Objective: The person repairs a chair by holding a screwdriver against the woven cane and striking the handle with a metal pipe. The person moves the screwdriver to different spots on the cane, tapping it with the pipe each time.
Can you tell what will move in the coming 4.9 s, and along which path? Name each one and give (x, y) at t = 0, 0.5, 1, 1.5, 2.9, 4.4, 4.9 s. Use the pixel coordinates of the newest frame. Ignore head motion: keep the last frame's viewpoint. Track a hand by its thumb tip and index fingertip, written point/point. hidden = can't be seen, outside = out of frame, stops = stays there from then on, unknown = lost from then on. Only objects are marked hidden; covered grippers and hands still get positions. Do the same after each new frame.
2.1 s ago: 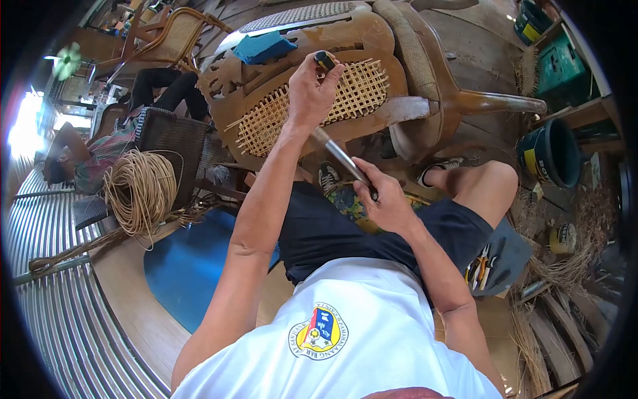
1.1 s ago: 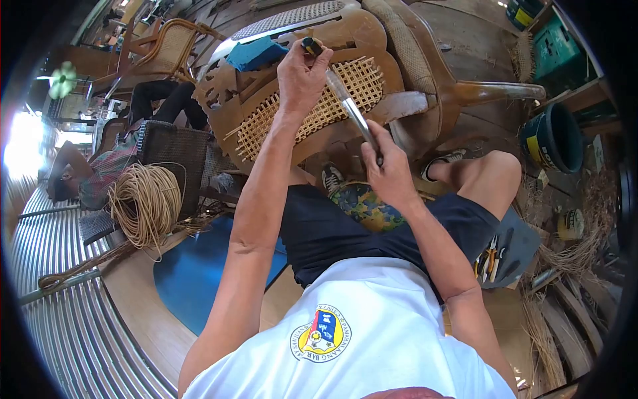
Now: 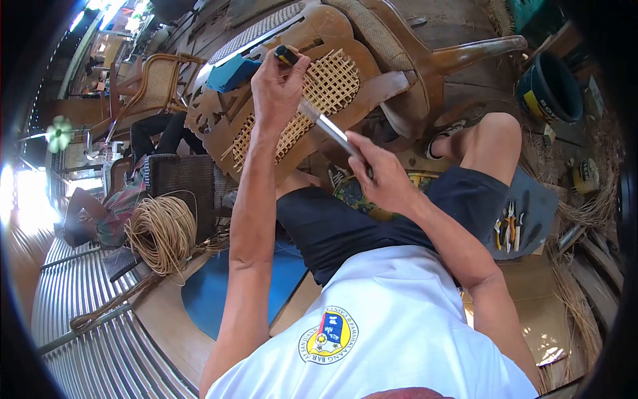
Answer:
black and yellow screwdriver: (287, 56) (288, 63) (299, 71) (303, 69) (288, 66) (284, 56) (293, 56)
metal pipe: (335, 134) (333, 153) (341, 158) (351, 136) (340, 142) (332, 129) (378, 93)
left hand: (309, 59)/(301, 55) (310, 67)/(301, 64) (318, 74)/(312, 69) (322, 72)/(316, 67) (309, 66)/(301, 64) (303, 57)/(293, 56) (310, 57)/(301, 55)
right hand: (356, 159)/(351, 134) (352, 177)/(347, 152) (364, 184)/(357, 160) (368, 175)/(365, 148) (358, 168)/(353, 144) (350, 151)/(348, 127) (385, 126)/(390, 105)

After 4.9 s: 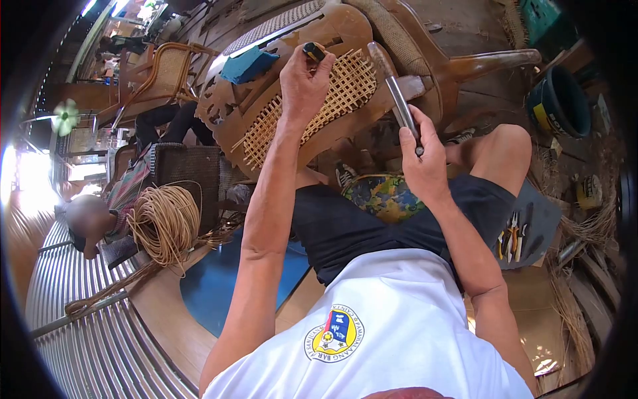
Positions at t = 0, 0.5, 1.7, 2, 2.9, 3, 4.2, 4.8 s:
black and yellow screwdriver: (314, 52) (310, 47) (300, 59) (312, 62) (320, 59) (321, 64) (260, 71) (294, 53)
metal pipe: (397, 96) (371, 98) (343, 152) (360, 130) (359, 148) (358, 159) (398, 114) (346, 133)
left hand: (331, 55)/(322, 51) (329, 50)/(319, 48) (323, 63)/(312, 59) (329, 67)/(320, 62) (339, 68)/(329, 61) (337, 70)/(328, 65) (276, 68)/(268, 67) (311, 53)/(300, 53)
right hand: (402, 129)/(407, 109) (388, 125)/(388, 102) (364, 177)/(358, 150) (375, 160)/(372, 135) (379, 175)/(378, 149) (378, 188)/(373, 163) (408, 148)/(408, 129) (365, 155)/(362, 135)

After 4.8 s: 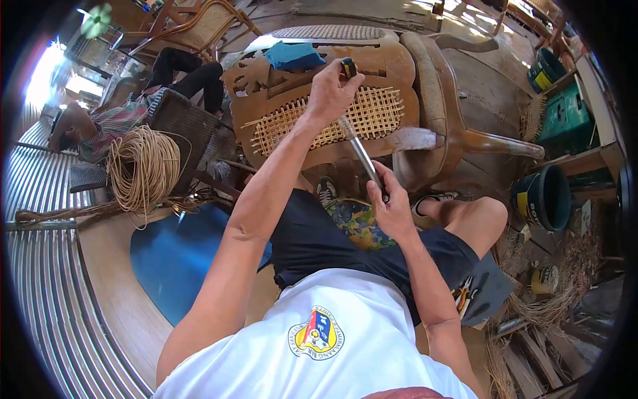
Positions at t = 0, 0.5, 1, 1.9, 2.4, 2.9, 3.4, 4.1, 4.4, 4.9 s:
black and yellow screwdriver: (349, 68) (353, 68) (340, 76) (336, 82) (353, 80) (357, 87) (358, 93) (330, 82) (347, 90) (347, 81)
metal pipe: (362, 156) (348, 153) (347, 172) (352, 175) (350, 167) (346, 176) (351, 181) (352, 193) (340, 191) (346, 175)
left hand: (364, 76)/(354, 70) (365, 74)/(356, 68) (354, 83)/(345, 76) (351, 89)/(344, 81) (366, 90)/(358, 82) (369, 95)/(363, 87) (370, 103)/(363, 94) (347, 91)/(342, 85) (361, 99)/(354, 91) (359, 91)/(352, 85)
right hand: (371, 181)/(373, 163) (358, 177)/(361, 154) (354, 199)/(359, 178) (359, 204)/(362, 181) (359, 190)/(361, 166) (359, 198)/(360, 174) (362, 207)/(364, 182) (366, 223)/(367, 199) (357, 215)/(358, 190) (359, 198)/(360, 174)

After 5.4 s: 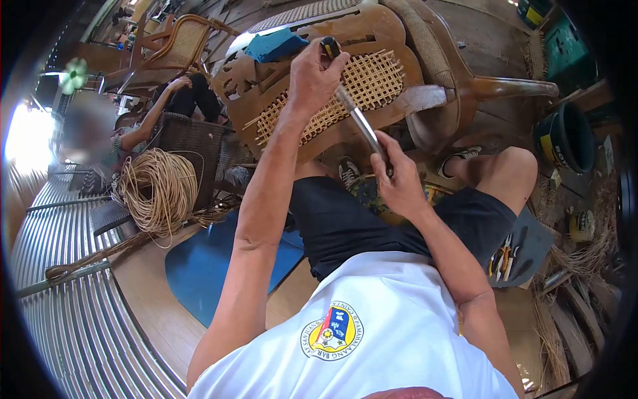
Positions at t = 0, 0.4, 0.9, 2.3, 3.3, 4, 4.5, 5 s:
black and yellow screwdriver: (331, 48) (318, 42) (307, 37) (318, 42) (338, 51) (336, 57) (318, 59) (316, 57)
metal pipe: (363, 125) (359, 118) (353, 128) (402, 95) (398, 119) (375, 138) (348, 161) (359, 148)
left hand: (347, 53)/(338, 49) (337, 48)/(326, 45) (329, 42)/(320, 39) (342, 46)/(333, 42) (354, 59)/(345, 53) (351, 65)/(344, 58) (336, 66)/(327, 61) (333, 62)/(320, 58)
right hand: (377, 157)/(379, 134) (373, 148)/(374, 124) (369, 154)/(367, 131) (409, 125)/(409, 107) (408, 151)/(410, 129) (389, 169)/(387, 146) (367, 187)/(362, 164) (375, 174)/(371, 154)

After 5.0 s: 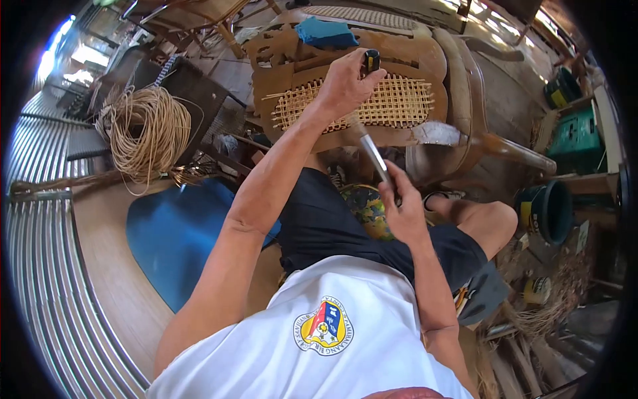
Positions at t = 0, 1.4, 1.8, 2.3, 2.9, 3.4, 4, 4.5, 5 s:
black and yellow screwdriver: (371, 62) (358, 43) (360, 37) (348, 39) (360, 59) (362, 65) (359, 72) (364, 77) (361, 85)
metal pipe: (376, 158) (374, 138) (402, 133) (405, 130) (347, 155) (353, 163) (361, 164) (375, 170) (416, 152)
left hand: (385, 73)/(373, 64) (377, 55)/(365, 52) (376, 49)/(367, 44) (366, 48)/(357, 42) (373, 69)/(365, 62) (375, 76)/(368, 69) (373, 83)/(368, 76) (380, 88)/(374, 80) (377, 95)/(373, 87)
right hand: (383, 186)/(384, 167) (384, 167)/(388, 147) (404, 165)/(413, 145) (406, 162)/(411, 143) (357, 180)/(359, 155) (365, 191)/(366, 167) (369, 193)/(374, 168) (382, 203)/(386, 180) (414, 187)/(423, 167)

